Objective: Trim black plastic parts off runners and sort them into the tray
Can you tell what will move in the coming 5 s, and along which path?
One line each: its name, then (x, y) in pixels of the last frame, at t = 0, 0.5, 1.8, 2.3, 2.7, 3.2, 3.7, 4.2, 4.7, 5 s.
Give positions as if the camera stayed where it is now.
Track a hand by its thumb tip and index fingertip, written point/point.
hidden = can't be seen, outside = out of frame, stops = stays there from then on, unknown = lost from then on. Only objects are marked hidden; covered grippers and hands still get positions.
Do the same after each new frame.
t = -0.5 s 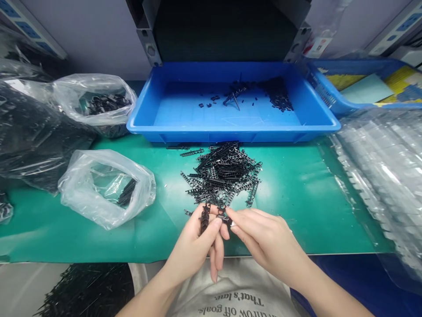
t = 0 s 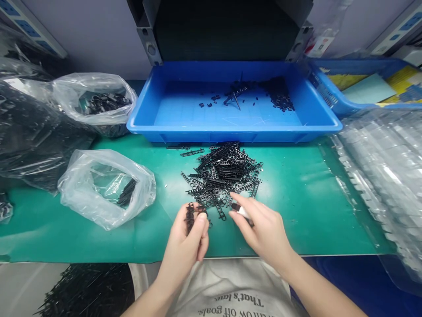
white utility knife: (242, 211) (237, 202) (237, 213) (235, 214) (234, 213) (236, 210) (249, 216) (255, 224) (272, 207) (259, 206)
large bunch of black plastic strips: (192, 217) (176, 218) (207, 210) (207, 209) (207, 209) (207, 211) (210, 218) (220, 230) (209, 218) (191, 210)
black plastic strip: hidden (217, 202) (227, 204) (225, 203) (225, 204) (222, 204) (224, 210) (228, 213) hidden hidden
left hand: (205, 212)/(204, 218) (191, 209)/(191, 216) (226, 208)/(224, 208) (226, 207)/(222, 204) (224, 205)/(220, 204) (222, 205)/(220, 212) (223, 214)/(219, 208) (225, 220)/(228, 211) (220, 215)/(217, 208) (211, 207)/(206, 216)
right hand: (233, 213)/(229, 198) (229, 203)/(225, 196) (242, 216)/(227, 200) (239, 216)/(226, 201) (239, 215)/(225, 200) (240, 214)/(229, 197) (232, 211)/(228, 211) (233, 212)/(230, 221) (256, 199)/(258, 209) (253, 206)/(248, 205)

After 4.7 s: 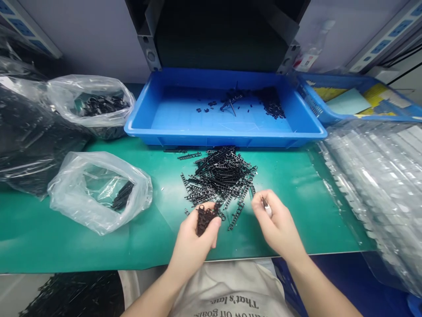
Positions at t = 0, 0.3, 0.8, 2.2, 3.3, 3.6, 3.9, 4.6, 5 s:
white utility knife: (267, 208) (254, 208) (257, 216) (231, 229) (233, 221) (244, 227) (241, 237) (237, 213) (240, 216)
large bunch of black plastic strips: (206, 219) (190, 212) (204, 218) (205, 220) (202, 220) (207, 228) (212, 238) (178, 218) (173, 216)
black plastic strip: (235, 217) (235, 217) (236, 226) (222, 217) (217, 215) (219, 218) (218, 223) hidden hidden
left hand: (217, 217)/(215, 209) (209, 209)/(204, 218) (221, 217)/(215, 226) (225, 223)/(217, 224) (220, 222)/(211, 224) (228, 231)/(216, 226) (233, 239)/(220, 231) (194, 212)/(189, 236) (190, 209)/(185, 218)
right hand: (252, 200)/(253, 210) (248, 207)/(244, 207) (247, 217)/(238, 216) (236, 232)/(221, 219) (234, 228)/(223, 213) (227, 224)/(223, 221) (226, 229)/(222, 231) (235, 214)/(225, 209) (233, 216)/(230, 214)

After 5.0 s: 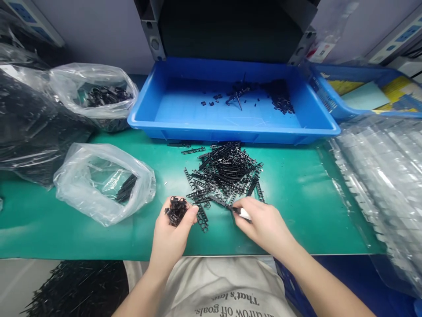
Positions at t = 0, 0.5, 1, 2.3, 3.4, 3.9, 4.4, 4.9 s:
white utility knife: (243, 213) (264, 223) (239, 223) (213, 203) (239, 208) (236, 216) (234, 216) (240, 216)
large bunch of black plastic strips: (176, 210) (219, 226) (210, 215) (168, 209) (211, 208) (210, 210) (209, 210) (207, 211)
black plastic strip: (222, 203) (233, 226) (227, 215) hidden hidden hidden hidden hidden
black plastic strip: hidden hidden hidden (199, 200) (229, 203) (227, 207) (225, 206) (222, 204)
left hand: (193, 204)/(189, 214) (237, 236)/(231, 231) (228, 220)/(225, 223) (184, 204)/(185, 206) (228, 210)/(225, 216) (227, 212)/(221, 215) (225, 211)/(219, 218) (221, 209)/(219, 217)
right hand: (236, 213)/(234, 211) (244, 220)/(243, 230) (243, 225)/(228, 215) (208, 207)/(210, 201) (242, 208)/(228, 199) (239, 219)/(228, 207) (237, 218)/(226, 207) (242, 218)/(232, 206)

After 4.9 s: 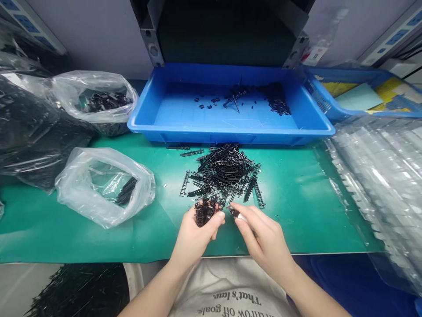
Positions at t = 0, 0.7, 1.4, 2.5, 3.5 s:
white utility knife: (238, 216) (239, 230) (236, 236) (228, 234) (224, 232)
large bunch of black plastic strips: (206, 212) (159, 216) (202, 223) (199, 219) (196, 222)
black plastic strip: (198, 222) (198, 222) (218, 235) (218, 221) (216, 220)
left hand: (220, 210)/(218, 218) (177, 214)/(171, 212) (219, 236)/(218, 235) (217, 226)/(217, 231) (215, 226)/(216, 232)
right hand: (241, 218)/(231, 206) (224, 232)/(224, 222) (233, 228)/(217, 230) (233, 237)/(217, 224) (230, 233)/(219, 220)

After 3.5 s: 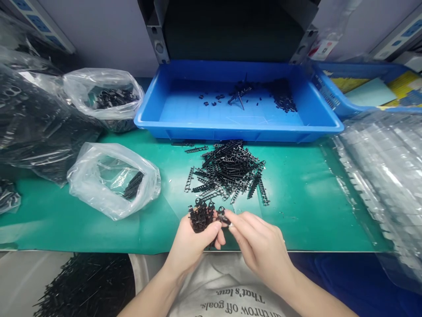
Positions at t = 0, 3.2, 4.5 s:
white utility knife: (229, 225) (311, 212) (291, 190)
large bunch of black plastic strips: (201, 216) (128, 178) (128, 178)
left hand: (220, 220)/(221, 226) (219, 231)/(219, 219) (227, 209)/(229, 199)

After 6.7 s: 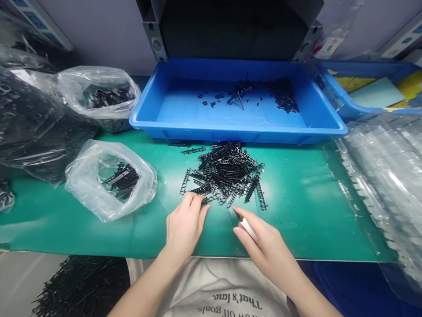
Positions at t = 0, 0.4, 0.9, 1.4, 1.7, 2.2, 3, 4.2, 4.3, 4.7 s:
white utility knife: (247, 227) (243, 217) (249, 223) (238, 224) (234, 228) (232, 227) (236, 222) (246, 217) (242, 221) (237, 226)
small bunch of black plastic strips: (205, 201) (207, 226) (209, 226) (208, 217) (206, 217) (206, 219) (198, 212) (211, 221) stops
black plastic strip: hidden (225, 230) (224, 232) (224, 216) (222, 216) (221, 216) hidden hidden hidden hidden
left hand: (205, 205)/(203, 202) (216, 224)/(211, 238) (220, 226)/(216, 235) (223, 221)/(221, 217) (221, 221)/(219, 217) (220, 222)/(218, 219) (206, 211)/(204, 210) (228, 225)/(225, 221) (227, 223)/(223, 220) (225, 221)/(221, 220)
right hand: (239, 226)/(232, 209) (231, 218)/(224, 222) (230, 217)/(228, 220) (237, 225)/(223, 216) (236, 232)/(221, 214) (233, 232)/(220, 216) (239, 227)/(226, 212) (241, 219)/(229, 213) (242, 224)/(228, 209) (238, 231)/(225, 215)

